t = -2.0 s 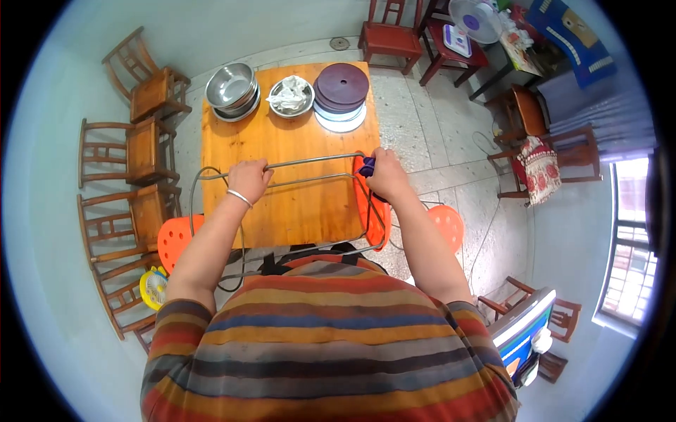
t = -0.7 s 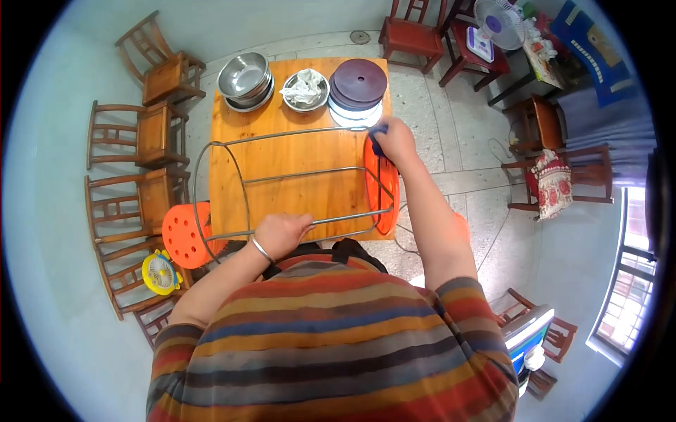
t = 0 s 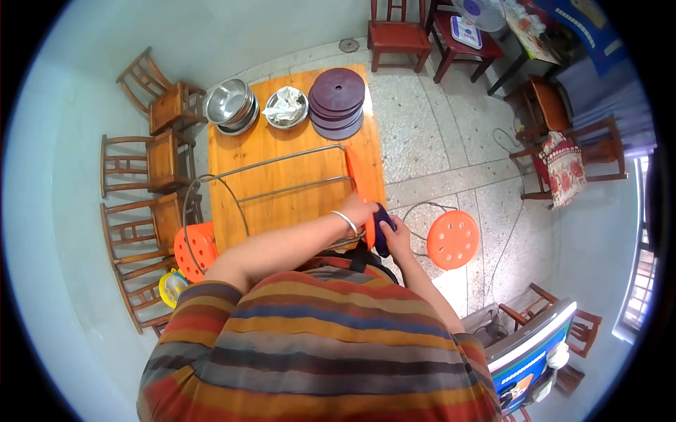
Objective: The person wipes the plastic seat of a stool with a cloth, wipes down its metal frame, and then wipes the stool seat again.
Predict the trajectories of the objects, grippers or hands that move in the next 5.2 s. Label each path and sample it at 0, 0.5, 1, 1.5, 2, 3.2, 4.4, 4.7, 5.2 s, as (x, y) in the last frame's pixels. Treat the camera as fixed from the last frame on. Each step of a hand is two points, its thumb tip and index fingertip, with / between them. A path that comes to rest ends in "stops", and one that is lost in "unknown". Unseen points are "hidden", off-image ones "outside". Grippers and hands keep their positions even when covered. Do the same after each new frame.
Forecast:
orange stool with metal legs: (333, 196) (218, 189) (242, 177) (245, 180) (252, 179) (243, 181) (123, 293) (132, 288) (169, 268)
purple cloth: (382, 228) (380, 217) (352, 140) (206, 154) (180, 143) (198, 135) (292, 230) (264, 234) (260, 240)
left hand: (381, 206)/(378, 201) (169, 241)/(176, 207) (198, 235)/(208, 207) (205, 235)/(214, 216) (211, 232)/(224, 217) (204, 235)/(212, 210) (132, 336)/(127, 322) (135, 326)/(133, 313) (157, 295)/(160, 285)
right hand: (382, 223)/(382, 218) (383, 200)/(382, 197) (356, 124)/(377, 105) (216, 147)/(199, 137) (174, 166)/(176, 162) (216, 135)/(199, 128) (291, 232)/(287, 225) (262, 236)/(263, 230) (260, 245)/(262, 237)

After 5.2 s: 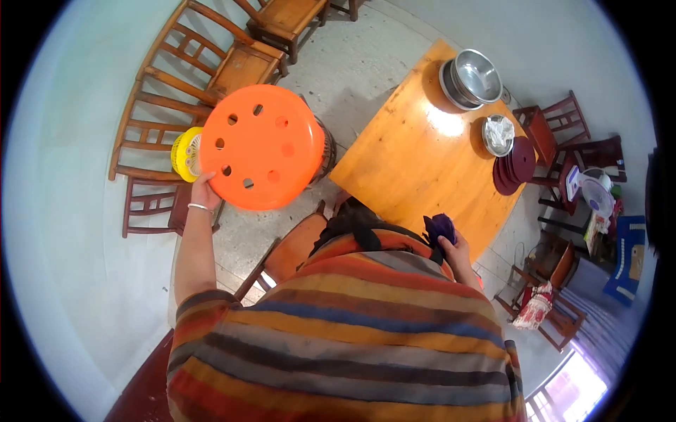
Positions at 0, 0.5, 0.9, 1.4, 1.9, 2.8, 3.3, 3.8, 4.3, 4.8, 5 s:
orange stool with metal legs: (261, 148) (277, 145) (285, 148) stops
orange stool with metal legs: (480, 282) (480, 282) (480, 282) (480, 282) (480, 282) (480, 298) (537, 322) (565, 244) (519, 217) (525, 243) (525, 229)
purple cloth: (439, 231) (443, 248) (441, 244) (440, 284) (425, 317) (455, 301) (511, 339) (560, 313) (519, 287) (511, 312) (538, 312)
left hand: (212, 171)/(220, 157) (241, 168)/(251, 162) (254, 184)/(251, 184) (308, 186)/(307, 181) (338, 192)/(338, 191) (391, 264)/(387, 258) (381, 237)/(380, 232) (371, 190)/(372, 184) (345, 217)/(347, 210) (497, 275)/(498, 252) (507, 256)/(504, 230)
right hand: (440, 238)/(440, 228) (442, 253)/(446, 244) (441, 252)/(444, 245) (444, 286)/(449, 283) (435, 319)/(434, 314) (459, 306)/(460, 300) (520, 350)/(521, 338) (578, 325)/(582, 303) (532, 295)/(530, 273) (525, 308)/(524, 292) (555, 316)/(556, 298)

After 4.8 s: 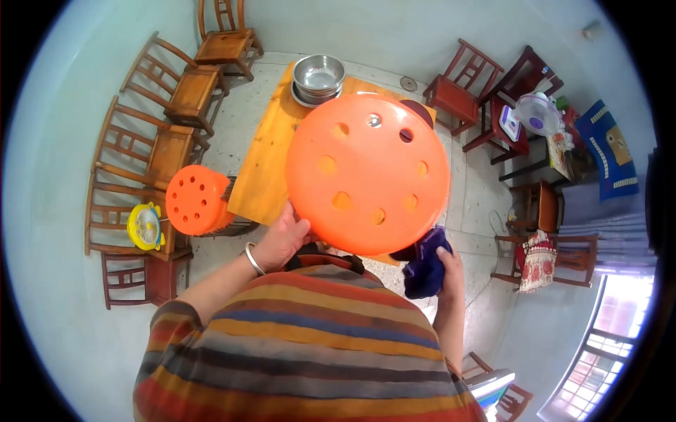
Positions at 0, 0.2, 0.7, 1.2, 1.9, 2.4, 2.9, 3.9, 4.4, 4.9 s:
orange stool with metal legs: (368, 174) (362, 161) (344, 152) (334, 150) (333, 150) (341, 154) (349, 155) (363, 164) stops
purple cloth: (425, 264) (458, 246) (316, 158) (324, 134) (383, 126) (385, 140) (434, 186) (414, 224) (433, 157) (428, 201)
left hand: (305, 210)/(316, 193) (303, 185)/(303, 168) (296, 173)/(296, 147) (296, 179)/(297, 152) (294, 175)/(296, 149) (292, 179)/(296, 151) (292, 178)/(296, 153) (339, 150)/(351, 111) (345, 164)/(358, 118) (347, 164)/(360, 117)
right hand: (440, 251)/(434, 235) (488, 238)/(479, 217) (325, 179)/(324, 158) (327, 147)/(330, 130) (385, 89)/(391, 82) (395, 111)/(403, 106) (454, 168)/(462, 164) (410, 241)/(420, 229) (426, 168)/(431, 158) (415, 222)/(425, 209)

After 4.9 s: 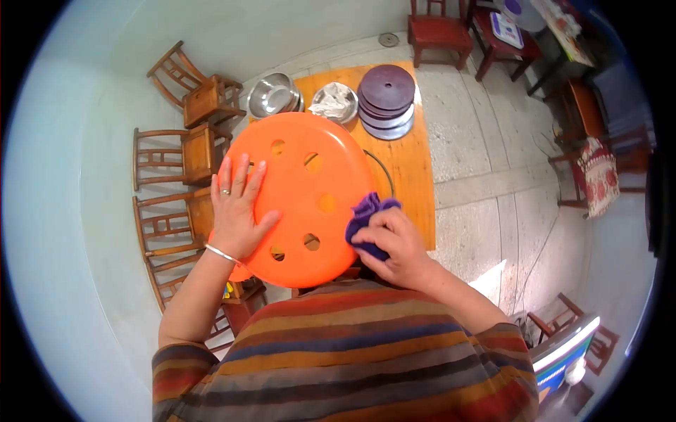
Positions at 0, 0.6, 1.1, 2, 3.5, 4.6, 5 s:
orange stool with metal legs: (296, 199) (293, 206) (288, 202) (304, 188) (295, 194) (309, 197) (309, 199)
purple cloth: (369, 223) (328, 142) (370, 161) (390, 189) (398, 186) (361, 169) (348, 270)
left hand: (276, 213)/(263, 164) (239, 207)/(216, 176) (223, 226)/(222, 209) (244, 156)/(230, 134) (218, 217)/(221, 201) (236, 159)/(243, 149) (234, 160)/(244, 148)
right hand: (361, 252)/(361, 238) (306, 131)/(300, 113) (335, 131)/(334, 123) (327, 138)/(329, 123) (365, 144)/(359, 149) (355, 178)/(368, 161) (337, 283)/(340, 275)

